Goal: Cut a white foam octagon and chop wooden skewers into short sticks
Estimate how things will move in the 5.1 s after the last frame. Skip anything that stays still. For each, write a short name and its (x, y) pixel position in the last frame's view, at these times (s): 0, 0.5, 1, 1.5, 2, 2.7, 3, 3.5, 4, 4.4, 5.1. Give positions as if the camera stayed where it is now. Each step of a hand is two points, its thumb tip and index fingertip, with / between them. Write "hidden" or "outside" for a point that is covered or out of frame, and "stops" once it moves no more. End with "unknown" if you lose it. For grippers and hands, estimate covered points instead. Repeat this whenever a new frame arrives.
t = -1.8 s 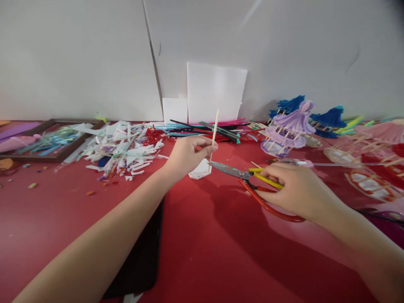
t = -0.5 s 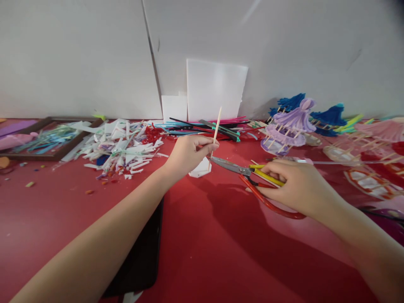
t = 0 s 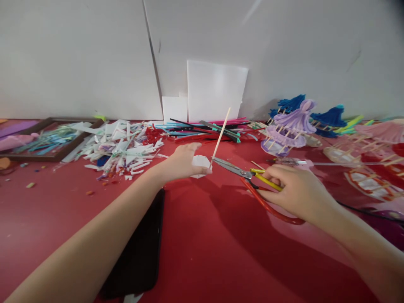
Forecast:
scissors with red and yellow handles: (249, 176) (262, 169) (245, 192) (246, 197) (245, 200) (243, 199) (244, 200) (246, 204) stops
long wooden skewer: (220, 137) (238, 137) (225, 145) (249, 155) (260, 156) (257, 157) (269, 156) (291, 167) (276, 164) (282, 164) (291, 169)
white foam octagon: (201, 165) (181, 154) (178, 160) stops
left hand: (211, 173)/(202, 147) (191, 153)/(185, 151) (213, 173)/(207, 175) (225, 191)/(219, 194) (223, 195)/(217, 198) (222, 196)/(221, 197) (220, 198)/(223, 200) (221, 202)/(226, 202) (222, 202)/(222, 205) (221, 203)/(225, 203) (222, 205)/(226, 206)
right hand: (257, 184)/(275, 188) (265, 181)/(276, 193) (247, 209)/(263, 210) (249, 215)/(248, 207) (247, 210)/(245, 200) (252, 212)/(245, 200) (251, 209)/(245, 197) (253, 214)/(248, 206) (252, 216)/(249, 206) (253, 214)/(248, 203) (252, 215)/(249, 206)

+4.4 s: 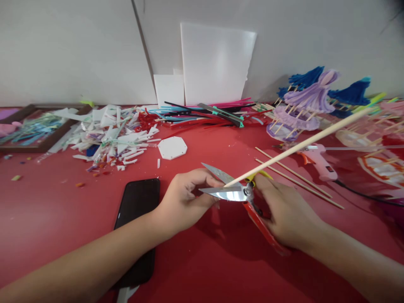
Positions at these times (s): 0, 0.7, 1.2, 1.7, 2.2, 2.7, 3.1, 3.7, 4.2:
long wooden skewer: (296, 149) (307, 155) (293, 150) (295, 148) (305, 152) (301, 153) (288, 152) (303, 153) (306, 157)
left hand: (219, 194)/(224, 196) (221, 197)/(225, 198) (220, 199)/(224, 199) (222, 199)/(225, 197) (226, 196)/(229, 200) (221, 200)/(227, 202) (222, 197)/(228, 202) (224, 195)/(228, 201) (227, 194)/(230, 205)

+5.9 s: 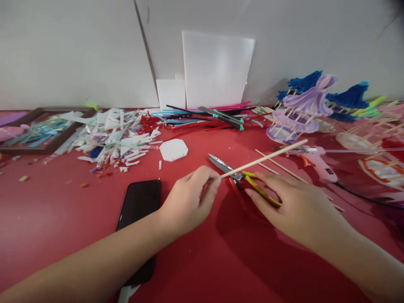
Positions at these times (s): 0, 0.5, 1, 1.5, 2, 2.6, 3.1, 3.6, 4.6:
long wooden skewer: (263, 159) (266, 188) (266, 192) (267, 197) (267, 198) (267, 199) (271, 199) (243, 212) (289, 179)
left hand: (216, 182)/(216, 187) (219, 198)/(221, 201) (216, 199)/(218, 207) (213, 202)/(219, 209) (217, 202)/(220, 211) (219, 206)/(220, 218) (216, 203)/(223, 216) (228, 210)/(230, 223) (224, 172)/(224, 176)
right hand: (256, 190)/(250, 183) (242, 195)/(238, 195) (241, 197)/(238, 203) (242, 200)/(239, 208) (242, 201)/(239, 209) (244, 208)/(239, 213) (244, 206)/(238, 212) (245, 212)/(245, 218) (249, 179)/(243, 173)

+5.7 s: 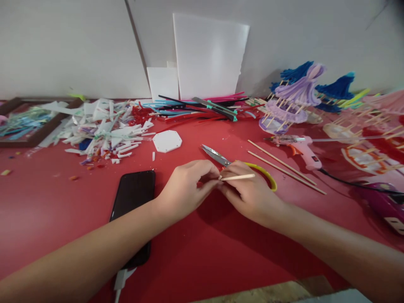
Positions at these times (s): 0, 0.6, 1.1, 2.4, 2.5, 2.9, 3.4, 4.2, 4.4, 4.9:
scissors with red and yellow handles: (229, 164) (229, 164) (229, 164) (229, 164) (229, 164) (229, 164) (234, 167) (256, 174) (265, 177) (274, 180)
long wooden skewer: (237, 178) (228, 168) (219, 159) (212, 163) (214, 165) (213, 164) (214, 163) (216, 165) stops
short wooden stick: (220, 178) (219, 173) (214, 175) stops
left hand: (216, 181)/(216, 183) (223, 173)/(226, 173) (218, 171)/(220, 171) (212, 179)/(212, 183) (211, 180)/(213, 182) (212, 180)/(214, 181) (212, 181)/(212, 184) stops
right hand: (219, 183)/(216, 188) (215, 176)/(209, 184) (208, 180)/(211, 184) (212, 180)/(211, 187) (213, 180)/(212, 188) (211, 181)/(213, 189) (259, 182)/(249, 177) (265, 187)/(275, 179) (269, 193)/(278, 178) (280, 196)/(278, 184)

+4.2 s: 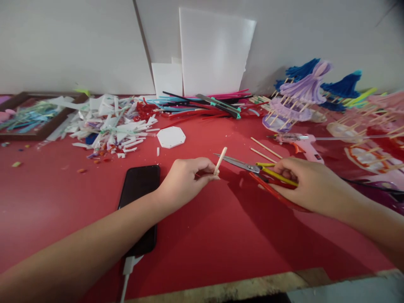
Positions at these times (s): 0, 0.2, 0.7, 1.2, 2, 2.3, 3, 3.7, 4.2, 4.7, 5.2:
scissors with red and yellow handles: (259, 170) (268, 173) (277, 175) (263, 182) (260, 181) (259, 182) (265, 141) (245, 168) (242, 171) stops
long wooden skewer: (220, 161) (221, 161) (222, 161) (226, 164) (225, 162) (224, 162) (243, 105) (222, 134) (235, 147) (243, 155) (240, 151)
short wooden stick: (217, 173) (217, 173) (217, 173) hidden hidden hidden (213, 166) (210, 162) hidden hidden hidden
left hand: (215, 176)/(217, 179) (214, 175)/(217, 180) (213, 176)/(216, 180) (211, 177)/(216, 178) (210, 177)/(215, 179) (210, 177)/(216, 178) (211, 169)/(212, 171) (213, 156)/(207, 156) (218, 168)/(215, 169) (223, 179)/(219, 174) (223, 175)/(218, 175)
right hand: (267, 183)/(277, 176) (272, 189)/(281, 175) (282, 192)/(281, 181) (277, 192)/(274, 181) (272, 188)/(271, 176) (272, 187)/(275, 182) (253, 158)/(278, 165) (244, 180)/(261, 183) (242, 182)/(243, 172) (247, 185)/(248, 179) (245, 186)/(242, 177)

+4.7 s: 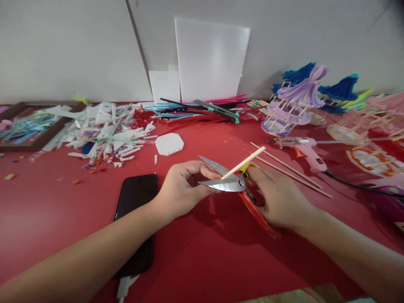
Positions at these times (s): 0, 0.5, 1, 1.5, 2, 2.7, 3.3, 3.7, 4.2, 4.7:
scissors with red and yellow handles: (243, 183) (242, 182) (242, 183) (242, 187) (244, 190) (245, 191) (243, 188) (244, 189) (245, 191) (246, 193)
long wooden skewer: (243, 163) (240, 159) (241, 163) (248, 172) (251, 176) (250, 175) (245, 171) (249, 175) (250, 177) (257, 181)
left hand: (223, 189)/(218, 184) (223, 185)/(217, 186) (220, 184)/(219, 187) (222, 189)/(221, 190) (224, 191)/(224, 192) (220, 193)/(222, 194) (224, 189)/(222, 190) (222, 194)/(223, 193) (223, 195)/(224, 195) (226, 193)/(226, 200)
right hand: (248, 193)/(249, 187) (246, 194)/(243, 184) (247, 193)/(244, 182) (244, 196)/(244, 185) (247, 197)/(243, 186) (251, 197)/(249, 193) (236, 196)/(246, 188) (244, 197)/(244, 183) stops

